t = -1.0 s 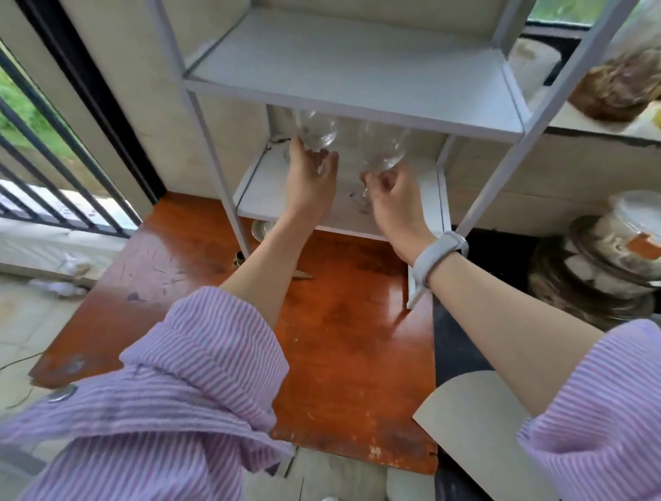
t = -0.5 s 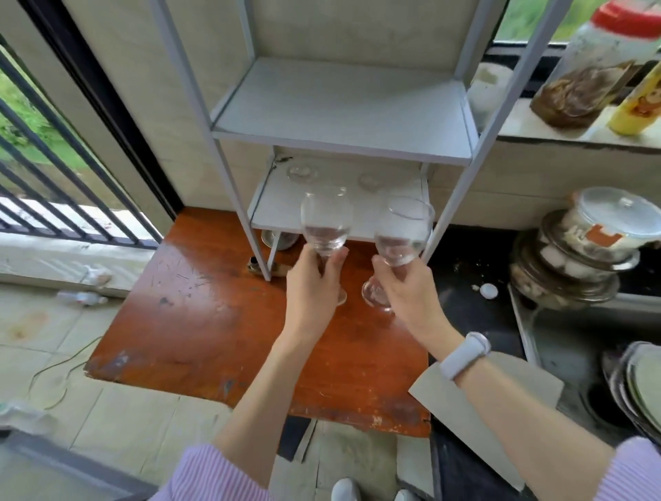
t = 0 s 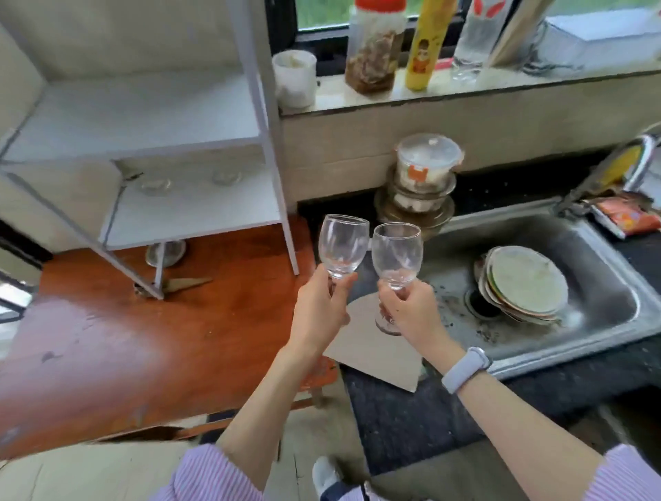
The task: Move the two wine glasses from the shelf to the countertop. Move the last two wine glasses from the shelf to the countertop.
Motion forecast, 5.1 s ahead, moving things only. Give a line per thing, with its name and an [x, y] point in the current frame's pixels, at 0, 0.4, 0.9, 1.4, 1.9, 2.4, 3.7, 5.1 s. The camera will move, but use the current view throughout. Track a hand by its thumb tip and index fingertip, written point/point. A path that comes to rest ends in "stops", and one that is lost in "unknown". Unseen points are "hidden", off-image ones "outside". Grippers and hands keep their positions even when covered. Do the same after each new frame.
small clear wine glass: [342, 256] outside outside outside outside outside outside outside
small clear wine glass: [396, 265] outside outside hidden outside outside outside outside
left hand: [351, 271]/[348, 282] outside outside outside outside outside outside outside
right hand: [379, 282]/[388, 307] outside outside outside outside outside outside [563, 470]/[513, 448]

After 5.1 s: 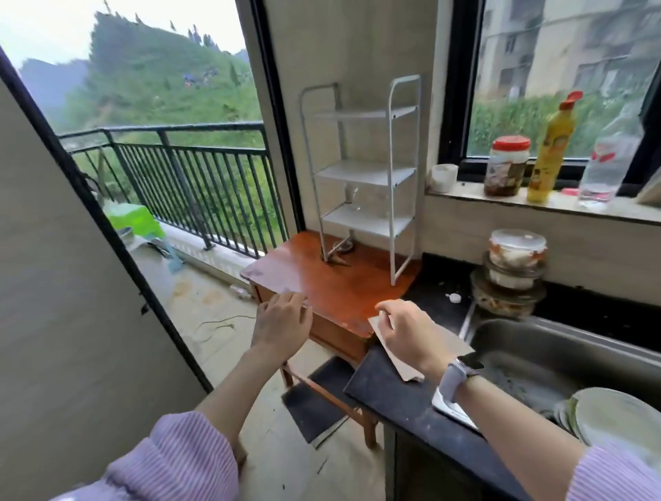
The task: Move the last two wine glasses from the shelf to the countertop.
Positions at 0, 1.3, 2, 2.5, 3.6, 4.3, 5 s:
clear wine glass: [351, 196] [351, 196] [341, 202] [389, 244] hidden hidden hidden
clear wine glass: hidden [382, 198] [371, 206] [422, 273] hidden hidden hidden
left hand: [308, 302]/[306, 292] [355, 201]/[346, 191] [351, 204]/[343, 198] [405, 256]/[400, 241] unknown
right hand: [382, 308]/[376, 303] [370, 204]/[384, 199] [360, 205]/[373, 204] [404, 272]/[424, 267] unknown

